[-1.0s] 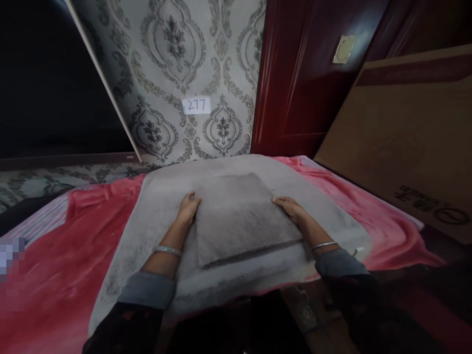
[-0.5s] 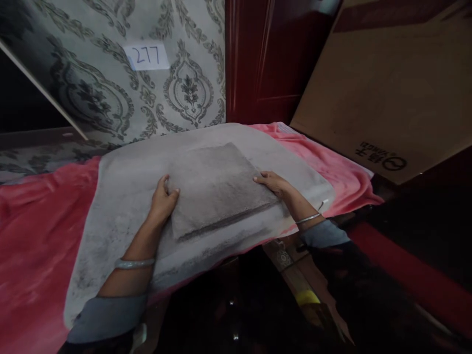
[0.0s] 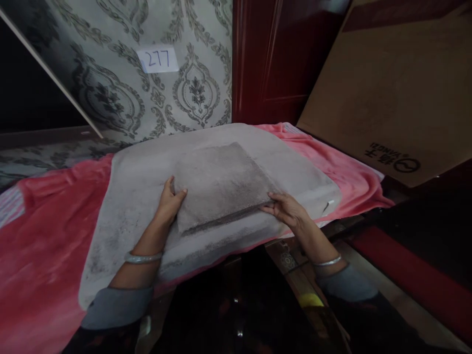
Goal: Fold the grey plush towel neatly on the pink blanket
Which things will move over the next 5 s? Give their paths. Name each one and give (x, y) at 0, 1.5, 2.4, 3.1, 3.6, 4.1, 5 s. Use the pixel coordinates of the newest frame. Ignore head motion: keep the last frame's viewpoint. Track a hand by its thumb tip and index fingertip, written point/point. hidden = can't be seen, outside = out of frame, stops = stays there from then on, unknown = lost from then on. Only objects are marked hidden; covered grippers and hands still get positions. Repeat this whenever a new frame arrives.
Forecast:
left hand: (187, 189)/(173, 176) (227, 211)/(227, 194) (226, 191)/(231, 181) (189, 164)/(183, 159) (235, 172)/(236, 163) (208, 156)/(202, 152) (235, 152)/(230, 147)
right hand: (266, 192)/(266, 189) (233, 201)/(227, 188) (220, 211)/(211, 201) (221, 210)/(209, 199) (234, 195)/(231, 180) stops

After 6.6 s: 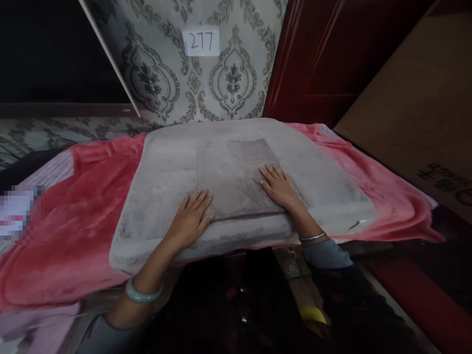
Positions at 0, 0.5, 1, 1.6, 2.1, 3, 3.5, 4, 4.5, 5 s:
left hand: (212, 214)/(212, 196) (238, 206)/(236, 189) (237, 214)/(235, 195) (232, 215)/(234, 198) (240, 170)/(243, 162) (220, 166)/(211, 157) (232, 156)/(227, 147) (229, 153)/(224, 146) (212, 157)/(208, 150) (212, 157)/(208, 150)
right hand: (260, 181)/(259, 169) (242, 186)/(237, 175) (241, 191)/(237, 177) (253, 165)/(254, 154) (252, 163)/(249, 155) (252, 153)/(248, 150) (245, 154)/(244, 147) (246, 154)/(244, 148) (246, 147)/(246, 141) (243, 149)/(246, 144)

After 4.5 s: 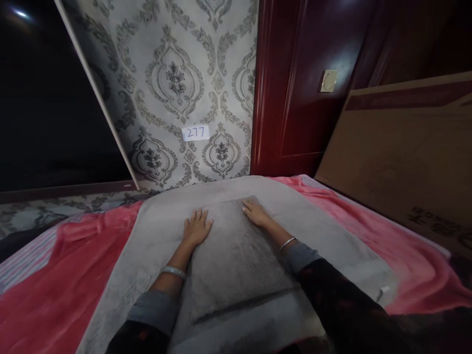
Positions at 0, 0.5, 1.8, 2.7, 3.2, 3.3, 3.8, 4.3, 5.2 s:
left hand: (211, 221)/(206, 212) (210, 221)/(206, 212) (212, 222)/(205, 214) (244, 277)/(240, 252) (241, 312)/(240, 277) (231, 318)/(229, 283) (267, 278)/(265, 255) (285, 293)/(272, 259) (254, 242)/(253, 225)
right hand: (243, 207)/(242, 200) (241, 208)/(242, 201) (258, 233)/(259, 219) (272, 252)/(265, 238) (274, 268)/(267, 249) (277, 273)/(271, 252) (306, 252)/(294, 234) (290, 255)/(279, 242) (260, 228)/(254, 217)

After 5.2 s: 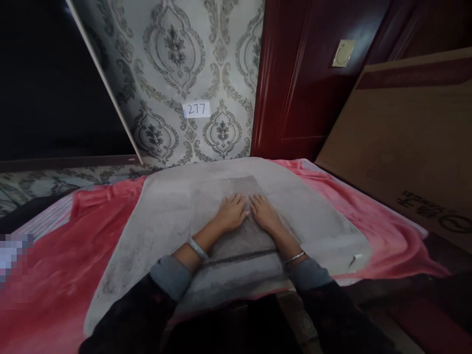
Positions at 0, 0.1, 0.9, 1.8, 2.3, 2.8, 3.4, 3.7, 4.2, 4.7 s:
left hand: (246, 213)/(246, 200) (248, 215)/(248, 201) (218, 213)/(209, 201) (245, 192)/(242, 184) (211, 194)/(206, 187) (206, 196)/(203, 189) (207, 196)/(204, 188) (208, 196)/(205, 188) (207, 209)/(207, 199) (197, 253)/(199, 238)
right hand: (253, 203)/(249, 194) (251, 207)/(249, 197) (250, 205)/(248, 196) (251, 188)/(245, 187) (249, 190)/(244, 189) (230, 190)/(230, 183) (238, 196)/(237, 188) (248, 211)/(248, 199) (276, 243)/(272, 227) (283, 247)/(282, 227)

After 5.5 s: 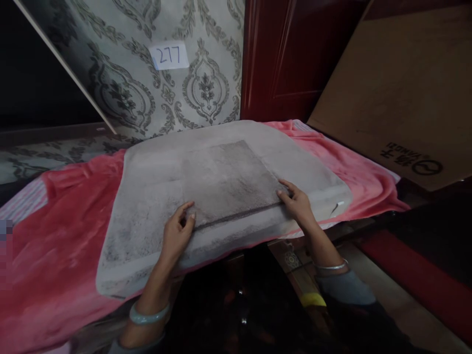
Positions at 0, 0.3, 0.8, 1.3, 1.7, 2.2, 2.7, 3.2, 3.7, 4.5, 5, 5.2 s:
left hand: (194, 214)/(193, 203) (194, 214)/(193, 203) (195, 213)/(193, 203) (194, 213)/(193, 201) (180, 214)/(180, 203) (227, 215)/(228, 197) (235, 220)/(231, 200) (233, 221)/(231, 200) (251, 201)/(249, 184) (216, 210)/(205, 193) (232, 187)/(230, 172) (231, 189)/(229, 176)
right hand: (278, 190)/(278, 181) (281, 189)/(280, 181) (262, 194)/(265, 195) (245, 198)/(249, 195) (237, 207)/(244, 208) (258, 205)/(252, 207) (249, 211)/(247, 195) (236, 194)/(233, 182) (261, 170)/(254, 165) (262, 173)/(254, 172) (238, 177)/(234, 164) (238, 179)/(234, 167)

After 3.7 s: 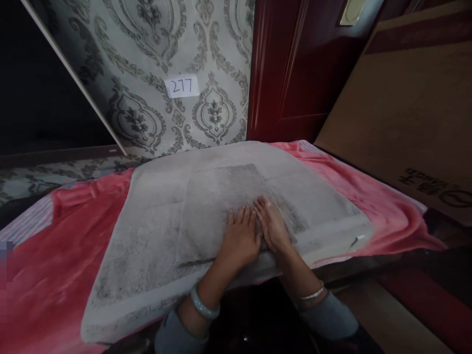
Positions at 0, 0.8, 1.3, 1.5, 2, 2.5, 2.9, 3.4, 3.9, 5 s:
left hand: (260, 231)/(257, 211) (221, 239)/(210, 218) (240, 213)/(237, 196) (238, 215)/(236, 199) (206, 205)/(199, 192) (236, 192)/(232, 181) (236, 193)/(230, 181) (213, 185)/(208, 177) (209, 206)/(207, 193) (206, 230)/(203, 212)
right hand: (271, 198)/(263, 190) (272, 201)/(262, 198) (246, 201)/(242, 187) (245, 204)/(241, 190) (247, 194)/(243, 183) (242, 187)/(238, 179) (236, 178)/(232, 171) (234, 180)/(231, 173) (234, 180)/(232, 173) (275, 247)/(270, 226)

